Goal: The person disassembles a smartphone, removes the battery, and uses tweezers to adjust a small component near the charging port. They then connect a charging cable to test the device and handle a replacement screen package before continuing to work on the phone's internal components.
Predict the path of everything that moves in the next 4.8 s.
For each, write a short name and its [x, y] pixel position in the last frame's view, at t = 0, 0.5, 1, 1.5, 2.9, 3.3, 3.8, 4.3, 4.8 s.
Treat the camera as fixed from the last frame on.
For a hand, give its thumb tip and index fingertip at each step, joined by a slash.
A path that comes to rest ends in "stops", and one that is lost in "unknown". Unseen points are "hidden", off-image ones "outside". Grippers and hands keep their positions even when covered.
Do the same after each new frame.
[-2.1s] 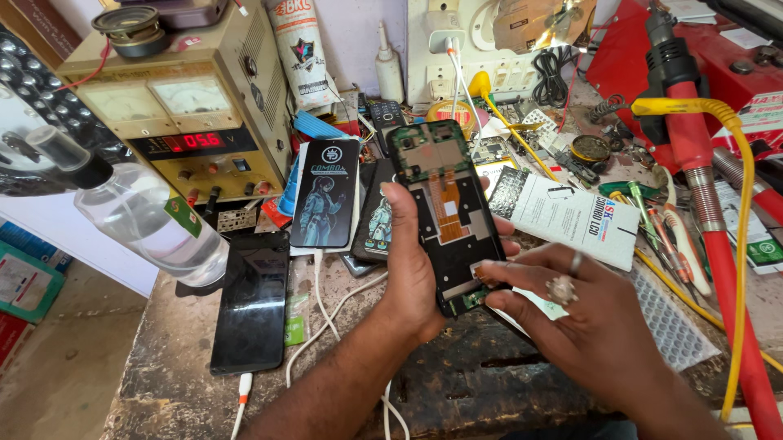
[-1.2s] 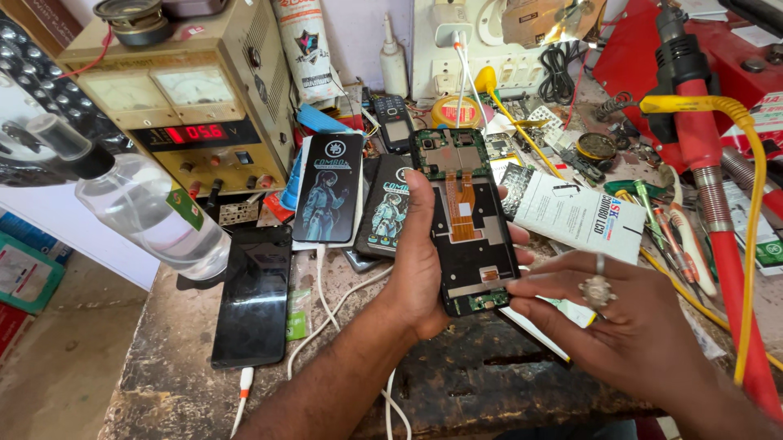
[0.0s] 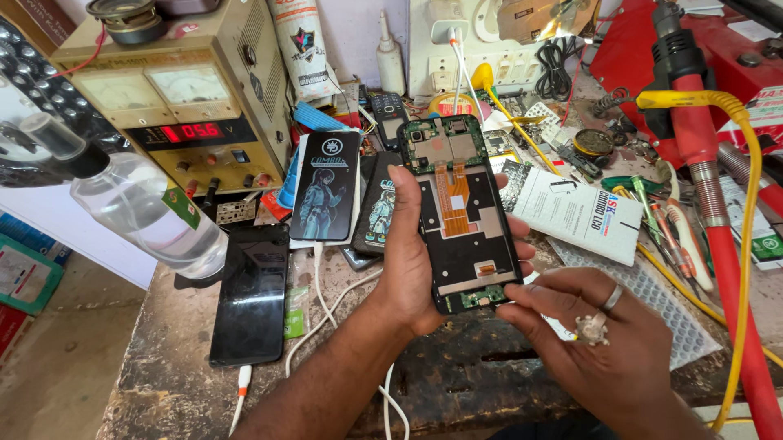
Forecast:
opened smartphone with exposed circuit board: [459, 213] [441, 205] [401, 200] [400, 200] [402, 197] [404, 197] [429, 201] [437, 207] [447, 209]
left hand: [387, 173]/[502, 180] [375, 187]/[476, 168] [372, 219]/[429, 154] [369, 214]/[425, 152] [393, 218]/[433, 158] [379, 208]/[431, 156] [380, 184]/[459, 165] [393, 185]/[470, 173] [407, 186]/[481, 179]
right hand: [506, 314]/[517, 289] [498, 307]/[515, 272] [499, 265]/[500, 263] [491, 272]/[487, 252] [483, 275]/[483, 254] [478, 283]/[478, 252] [486, 288]/[477, 256] [483, 291]/[474, 263] [484, 296]/[489, 277]

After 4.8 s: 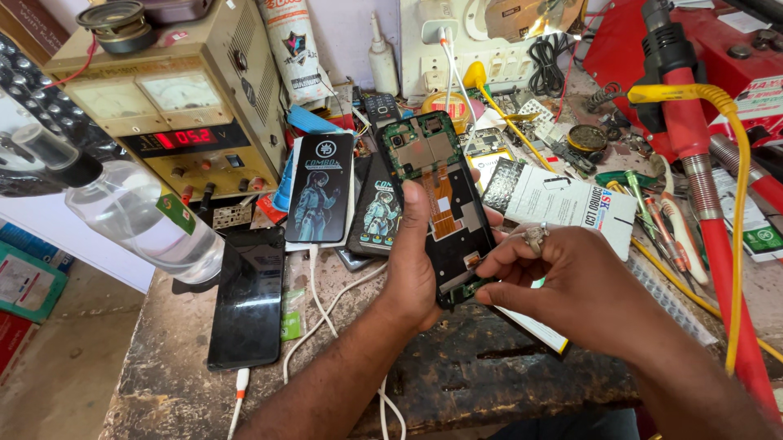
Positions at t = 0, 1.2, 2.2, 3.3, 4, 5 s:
opened smartphone with exposed circuit board: [442, 208] [445, 210] [444, 210] [430, 194] [409, 185] [414, 183]
left hand: [401, 186]/[476, 178] [394, 180]/[482, 179] [387, 180]/[481, 179] [365, 190]/[466, 175] [347, 187]/[454, 161] [345, 187]/[461, 157]
right hand: [481, 294]/[486, 275] [491, 303]/[482, 278] [462, 299]/[460, 276] [465, 298]/[455, 283] [464, 308]/[441, 277] [469, 308]/[445, 275]

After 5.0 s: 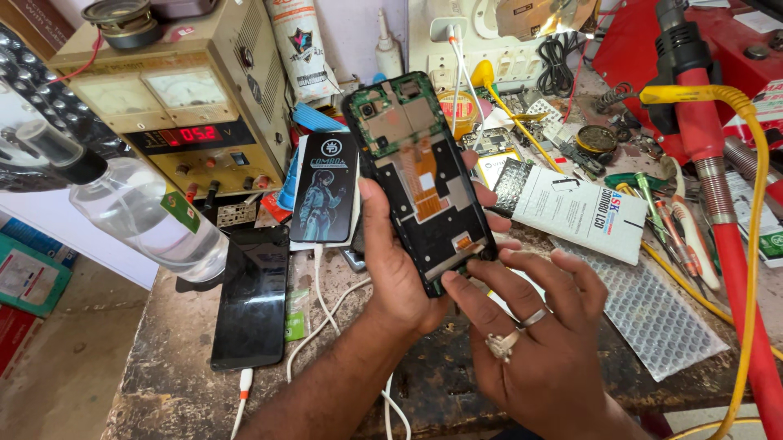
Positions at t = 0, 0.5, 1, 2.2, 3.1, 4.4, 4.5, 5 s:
opened smartphone with exposed circuit board: [421, 183] [422, 188] [416, 191] [452, 198] [437, 184] [427, 198] stops
left hand: [351, 186]/[468, 157] [356, 180]/[465, 164] [356, 187]/[454, 167] [414, 183]/[481, 207] [422, 189]/[463, 180] [484, 241]/[453, 166] stops
right hand: [475, 310]/[451, 276] [497, 260]/[495, 240] [488, 267]/[485, 246] [484, 272]/[479, 260] [517, 259]/[527, 227] [532, 269]/[529, 243] [532, 267]/[527, 239] [527, 275]/[525, 241]

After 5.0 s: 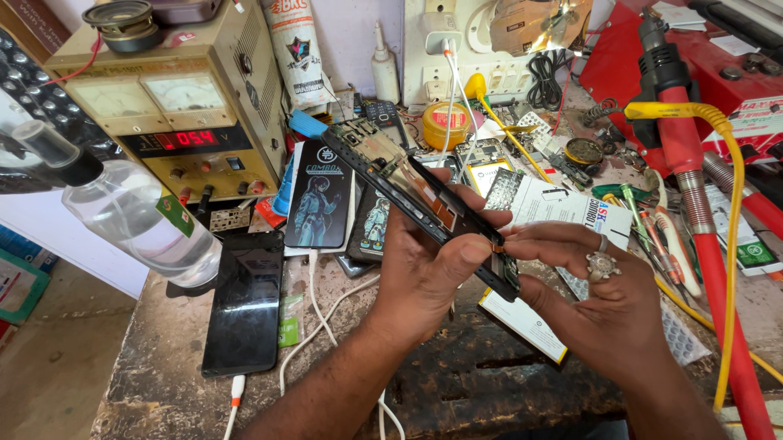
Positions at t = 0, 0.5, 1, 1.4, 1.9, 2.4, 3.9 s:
left hand: [480, 246]/[445, 179] [468, 239]/[449, 180] [471, 243]/[454, 183] [472, 240]/[461, 188] [473, 239]/[462, 187] [474, 241]/[465, 186] [487, 238]/[459, 192]
right hand: [518, 282]/[516, 249] [522, 285]/[528, 248] [523, 285]/[527, 254] [525, 286]/[534, 253] [525, 287]/[531, 254] [526, 288]/[534, 255] [517, 280]/[517, 258]

